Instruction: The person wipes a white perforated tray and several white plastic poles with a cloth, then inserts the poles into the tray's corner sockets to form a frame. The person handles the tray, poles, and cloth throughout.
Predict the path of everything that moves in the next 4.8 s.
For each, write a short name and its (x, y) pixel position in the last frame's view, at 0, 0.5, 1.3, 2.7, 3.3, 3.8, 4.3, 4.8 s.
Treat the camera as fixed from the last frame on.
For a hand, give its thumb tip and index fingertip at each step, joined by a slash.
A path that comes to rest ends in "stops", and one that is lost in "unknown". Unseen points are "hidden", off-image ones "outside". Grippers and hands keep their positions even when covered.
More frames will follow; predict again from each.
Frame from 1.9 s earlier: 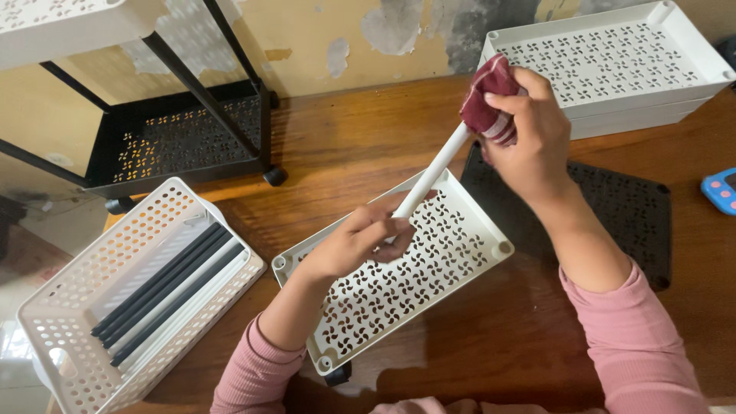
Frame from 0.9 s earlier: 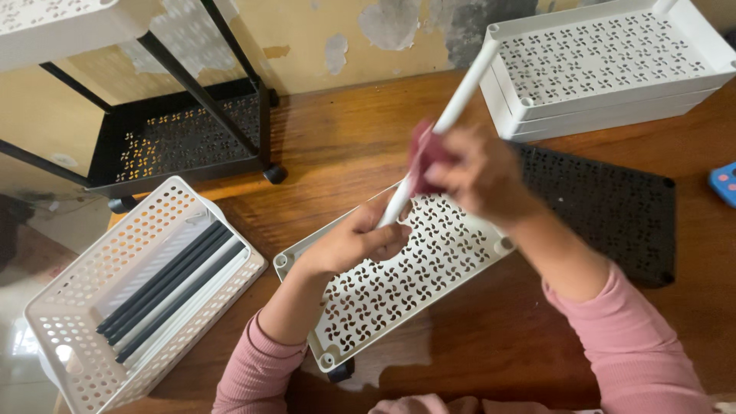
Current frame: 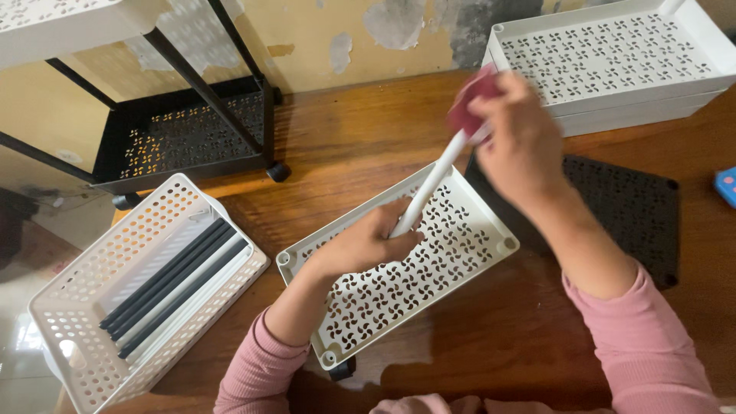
white plastic pole: (444, 163) (459, 148) (462, 144) (452, 167) (451, 168) (448, 164) (392, 126) (174, 207)
maroon striped cloth: (474, 103) (515, 82) (488, 100) (482, 136) (507, 116) (504, 109) (443, 154) (436, 167)
left hand: (422, 238)/(414, 231) (413, 196)/(412, 215) (409, 206)/(423, 188) (413, 233)/(387, 253) (416, 238)/(410, 257) (423, 225)/(383, 252) (379, 187)/(392, 215) (250, 238)/(244, 216)
right hand: (458, 119)/(473, 104) (505, 102)/(515, 80) (467, 114)/(480, 101) (445, 143)/(464, 137) (459, 127)/(470, 121) (471, 126)/(494, 104) (431, 171)/(435, 150) (441, 189)/(429, 157)

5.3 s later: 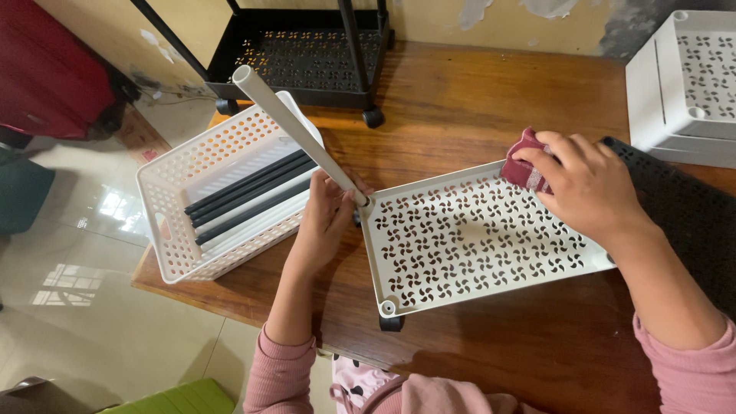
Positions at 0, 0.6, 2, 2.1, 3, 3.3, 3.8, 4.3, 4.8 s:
white plastic pole: (308, 143) (334, 156) (345, 141) (346, 141) (344, 145) stops
left hand: (351, 193)/(350, 177) (368, 200)/(369, 188) (374, 118)/(361, 157) (373, 124)/(360, 162) (379, 146)/(345, 158) (371, 142)/(361, 138) (285, 178)/(273, 168) (292, 209)/(290, 197) (294, 186)/(292, 178)

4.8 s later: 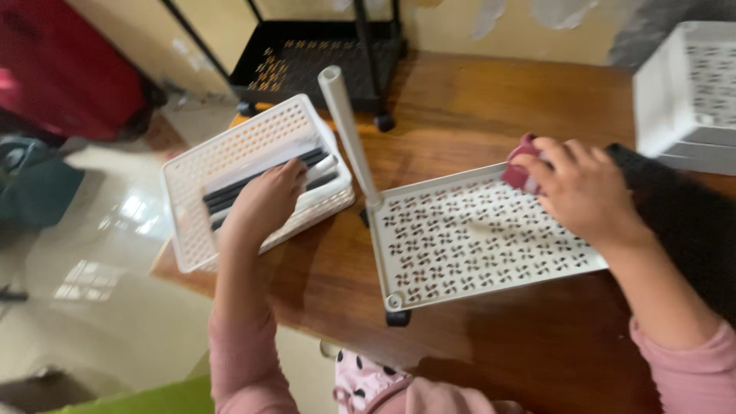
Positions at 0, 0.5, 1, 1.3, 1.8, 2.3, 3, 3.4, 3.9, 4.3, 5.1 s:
white plastic pole: (287, 187) (511, 246) (538, 145) (561, 186) (580, 199) (577, 200) (583, 210) (586, 211) (589, 206) (589, 204) (568, 194)
maroon striped cloth: (522, 164) (534, 155) (677, 121) (641, 160) (635, 165) (623, 173) (627, 185) (569, 194) (560, 191) (664, 181) (550, 192)
left hand: (304, 182)/(303, 174) (508, 264)/(518, 233) (525, 163)/(529, 146) (501, 227)/(542, 226) (520, 235)/(543, 210) (526, 228)/(534, 199) (527, 230)/(512, 213) (527, 230)/(517, 206) (522, 231)/(512, 206) (527, 222)/(516, 200) (515, 232)/(503, 200)
right hand: (540, 183)/(520, 158) (536, 180)/(533, 150) (643, 128)/(702, 88) (604, 169)/(645, 125) (607, 172)/(633, 142) (609, 180)/(612, 162) (618, 184)/(630, 175) (557, 218)/(554, 185) (534, 225)/(550, 196) (645, 189)/(646, 178) (542, 227)/(529, 184)

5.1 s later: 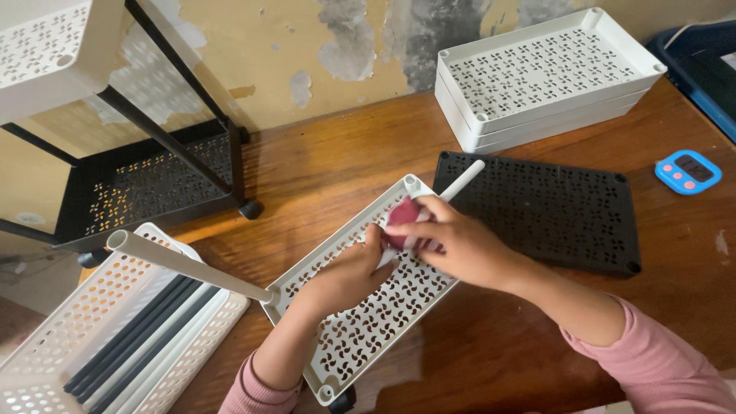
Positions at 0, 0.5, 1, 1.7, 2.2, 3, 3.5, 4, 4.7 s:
white plastic pole: (422, 216) (427, 225) (426, 227) (428, 235) (433, 240) (440, 235) (443, 239) (456, 248) (446, 238)
maroon striped cloth: (405, 223) (475, 172) (465, 177) (460, 185) (430, 209) (482, 183) (465, 197) (428, 228) (437, 217)
left hand: (398, 265)/(380, 241) (398, 261)/(384, 243) (401, 262)/(386, 245) (402, 269)/(390, 252) (404, 276)/(388, 264) (401, 266)/(390, 260) (399, 270)/(391, 270) (397, 280)/(388, 280) (395, 273)/(388, 274)
right hand: (415, 252)/(384, 225) (473, 199)/(459, 178) (455, 192)/(457, 184) (459, 206)/(461, 200) (426, 234)/(431, 224) (475, 205)/(482, 194) (467, 227)/(466, 213) (438, 256)/(434, 235) (446, 240)/(441, 221)

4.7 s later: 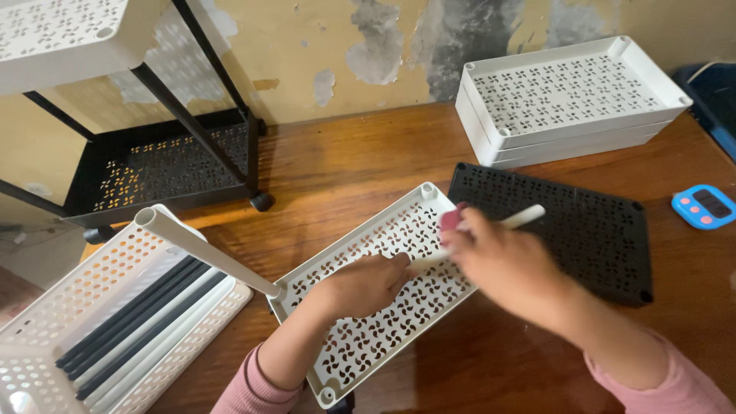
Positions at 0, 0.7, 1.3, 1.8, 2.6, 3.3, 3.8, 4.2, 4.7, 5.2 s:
white plastic pole: (460, 247) (468, 248) (450, 229) (448, 233) (448, 241) (447, 229) (449, 227) (447, 231) stops
maroon striped cloth: (453, 225) (426, 242) (422, 233) (415, 241) (483, 201) (454, 203) (420, 227) (477, 189) (421, 244) (464, 191)
left hand: (406, 277)/(398, 278) (412, 278)/(402, 273) (412, 272)/(399, 269) (411, 282)/(396, 285) (419, 274)/(401, 262) (417, 263)/(414, 268) (409, 281)/(401, 256) (426, 284)/(408, 270) (421, 280)/(397, 291) (420, 273)/(408, 265)
right hand: (460, 249)/(456, 230) (438, 271)/(433, 258) (427, 256)/(423, 245) (417, 247)/(401, 239) (482, 211)/(496, 186) (457, 227)/(456, 196) (442, 236)/(419, 216) (473, 204)/(471, 176) (422, 255)/(406, 237) (476, 207)/(471, 182)

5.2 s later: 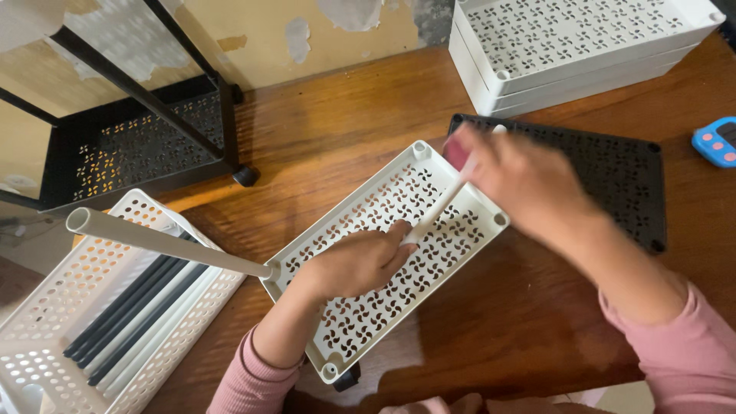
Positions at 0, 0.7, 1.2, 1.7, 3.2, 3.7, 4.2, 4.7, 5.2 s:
maroon striped cloth: (459, 151) (466, 148) (483, 136) (422, 191) (483, 141) (467, 153) (449, 175) (422, 209) (417, 212)
left hand: (413, 247)/(402, 239) (415, 260)/(400, 246) (413, 253)/(402, 243) (410, 243)/(401, 223) (415, 250)/(409, 232) (413, 252)/(412, 228) (414, 259)/(405, 245) (421, 263)/(405, 253) (417, 260)/(407, 246)
right hand: (473, 168)/(466, 140) (476, 166)/(480, 176) (474, 158)/(467, 118) (433, 206)/(410, 200) (487, 168)/(471, 142) (476, 176)/(464, 145) (450, 194)/(454, 194) (435, 221)/(421, 210) (422, 231)/(409, 217)

